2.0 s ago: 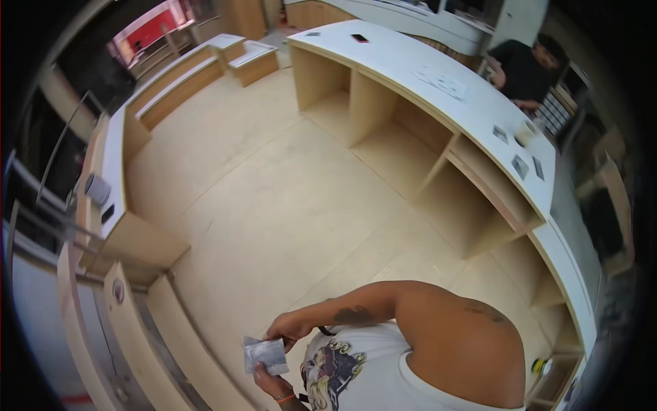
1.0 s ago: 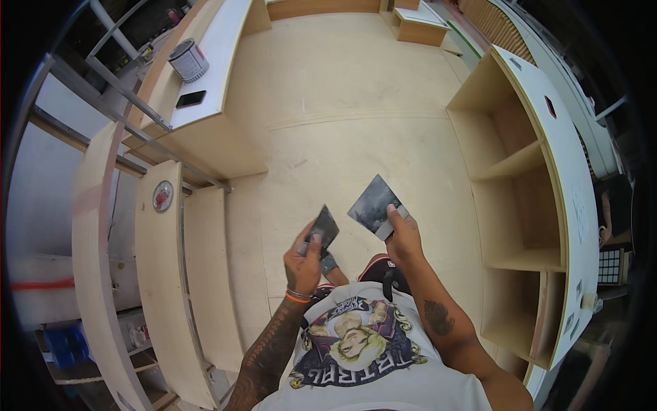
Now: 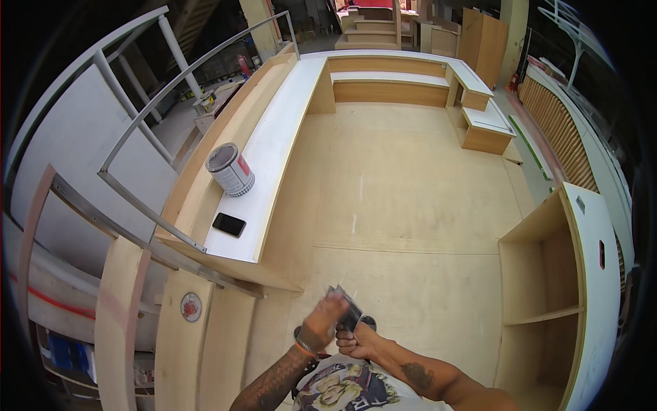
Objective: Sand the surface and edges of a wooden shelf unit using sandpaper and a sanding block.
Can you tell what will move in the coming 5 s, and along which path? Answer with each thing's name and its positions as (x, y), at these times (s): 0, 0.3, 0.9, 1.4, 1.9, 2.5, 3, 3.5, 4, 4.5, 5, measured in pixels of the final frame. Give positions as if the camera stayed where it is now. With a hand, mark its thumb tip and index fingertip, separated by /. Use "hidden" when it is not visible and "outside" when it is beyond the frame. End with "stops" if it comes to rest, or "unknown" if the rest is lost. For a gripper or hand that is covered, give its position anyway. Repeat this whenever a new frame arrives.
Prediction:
metal scraper with crusted grip: (334, 300) (350, 289) (345, 254) (350, 278) (335, 264) (369, 277) (337, 280) (373, 279) (371, 282) (404, 261) (377, 282)
bluish metal scraper with pale grip: (349, 312) (361, 302) (366, 271) (378, 253) (363, 279) (382, 287) (350, 311) (368, 319) (363, 282) (367, 278) (354, 304)
left hand: (332, 322)/(344, 305) (340, 304)/(351, 295) (348, 262)/(342, 245) (347, 274)/(344, 255) (340, 268)/(336, 254) (363, 290)/(371, 276) (339, 288)/(347, 292) (354, 300)/(359, 307) (361, 281)/(355, 269) (358, 270)/(355, 261) (349, 285)/(347, 288)
right hand: (344, 314)/(342, 324) (360, 297)/(360, 304) (372, 279)/(373, 282) (376, 270)/(370, 276) (369, 281)/(367, 287) (377, 283)/(377, 298) (373, 313)/(366, 306) (382, 282)/(380, 275) (381, 285)/(380, 277) (413, 267)/(408, 258) (382, 291)/(379, 286)

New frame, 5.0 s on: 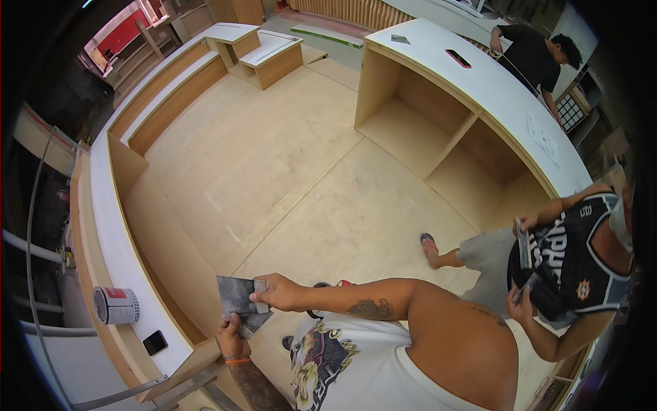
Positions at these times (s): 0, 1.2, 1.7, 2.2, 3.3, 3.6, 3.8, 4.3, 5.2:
metal scraper with crusted grip: (241, 294) (240, 336) (298, 303) (295, 351) (317, 318) (318, 321) (314, 322) (309, 325) (305, 328)
bluish metal scraper with pale grip: (253, 323) (252, 323) (281, 354) (294, 364) (311, 326) stops
left hand: (230, 315)/(234, 317) (247, 342)/(252, 330) (280, 360)/(274, 358) (287, 369)/(290, 367) (312, 329)/(304, 328) (316, 332)/(305, 331) stops
right hand: (252, 296)/(248, 294) (271, 333)/(259, 330) (306, 307)/(305, 302) (291, 347)/(293, 345) (316, 320)/(318, 318) (317, 322)/(319, 321) (313, 323)/(311, 319) (307, 325)/(303, 322) (301, 329)/(301, 326)

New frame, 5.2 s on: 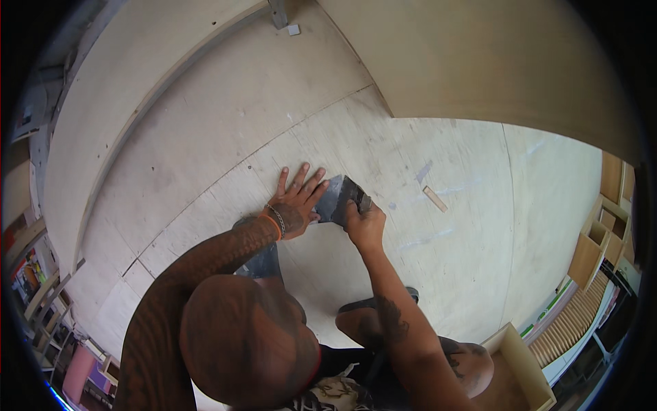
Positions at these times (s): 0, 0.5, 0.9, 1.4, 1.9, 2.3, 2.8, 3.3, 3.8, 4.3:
metal scraper with crusted grip: (351, 200) (343, 196) (347, 182) (350, 188) (346, 200) (348, 224) (336, 191) (342, 214) (368, 201) (375, 190)
bluish metal scraper with pale grip: (328, 199) (323, 202) (325, 201) (327, 199) (325, 198) (326, 199) (321, 195) (324, 199) (321, 192) (318, 163)
right hand: (351, 190)/(354, 185) (345, 190)/(350, 175) (345, 185)/(350, 168) (345, 185)/(351, 170) (345, 204)/(349, 185) (348, 215)/(354, 197) (340, 201)/(345, 183) (343, 203)/(348, 183) (369, 202)/(367, 199) (376, 206)/(387, 182)

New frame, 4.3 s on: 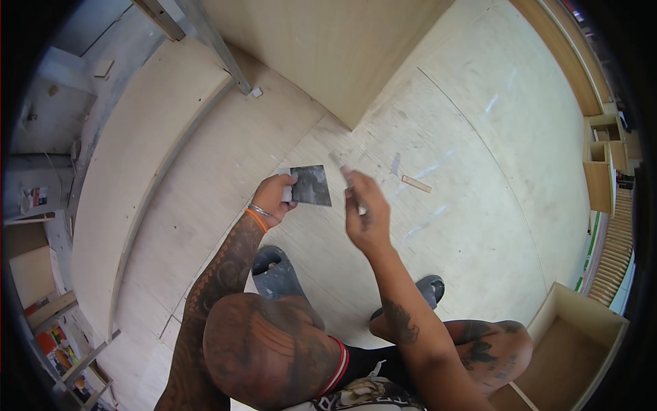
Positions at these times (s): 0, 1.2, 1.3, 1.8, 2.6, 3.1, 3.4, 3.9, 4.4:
metal scraper with crusted grip: (347, 181) (339, 191) (343, 202) (366, 222) (353, 224) (340, 194) (335, 190) (339, 204) (341, 212)
bluish metal scraper with pale grip: (307, 186) (318, 192) (330, 194) (323, 218) hidden hidden hidden hidden (324, 220)
left hand: (292, 178)/(297, 178) (312, 196)/(321, 202) (321, 198)/(338, 213) (312, 239)/(298, 237) unknown
right hand: (354, 195)/(352, 170) (348, 206)/(346, 187) (345, 208)/(341, 192) (364, 225)/(364, 222) (350, 222)/(353, 206) (340, 202)/(346, 192) (338, 199)/(338, 187) (339, 206)/(341, 189) (342, 217)/(343, 202)

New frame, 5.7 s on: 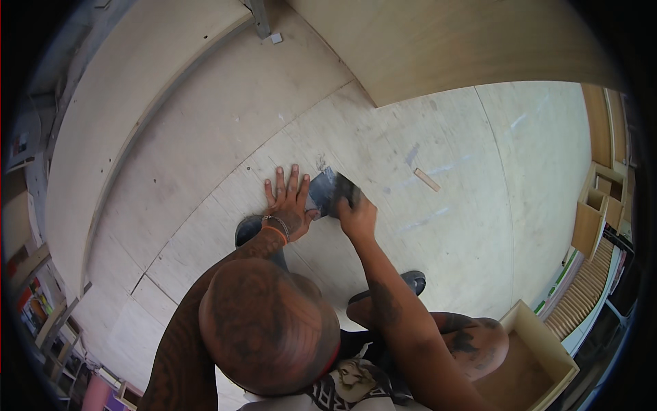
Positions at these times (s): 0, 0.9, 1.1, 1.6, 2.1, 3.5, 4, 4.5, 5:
metal scraper with crusted grip: (345, 194) (335, 167) (355, 208) (344, 181) (402, 178) (363, 158) (344, 166) (337, 180) (327, 189)
bluish metal scraper with pale grip: (321, 192) hidden hidden (320, 192) (337, 201) (276, 152) (260, 156) (298, 183) (308, 225)
right hand: (343, 199)/(351, 183) (337, 173)/(341, 159) (352, 203)/(358, 195) (350, 187)/(353, 184) (408, 182)/(402, 176) (356, 174)/(363, 148) (357, 167)/(347, 161) (341, 182)/(338, 172) (335, 191)/(331, 179)

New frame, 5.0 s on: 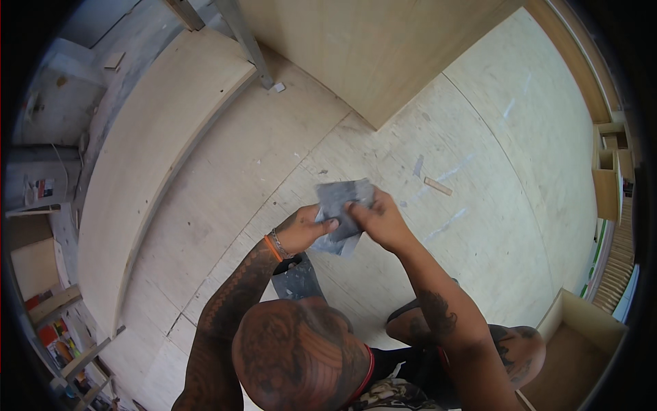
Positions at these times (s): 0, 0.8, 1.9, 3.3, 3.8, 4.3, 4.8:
metal scraper with crusted grip: (345, 204) (369, 190) (365, 190) (335, 235) (282, 181) (291, 199) (301, 199)
bluish metal scraper with pale grip: (334, 240) (328, 209) (307, 167) (352, 194) (393, 161) (354, 182) (349, 187)
left hand: (334, 223)/(340, 211) (340, 205)/(341, 199) (294, 167)/(295, 168) (338, 203)/(335, 189) (288, 188)/(298, 190) (300, 191)/(322, 193) (315, 192)/(318, 191)
right hand: (351, 204)/(347, 196) (367, 188)/(363, 184) (366, 202)/(382, 177) (358, 194)/(357, 197) (389, 182)/(396, 159) (370, 175)/(360, 177) (359, 186)/(352, 184)

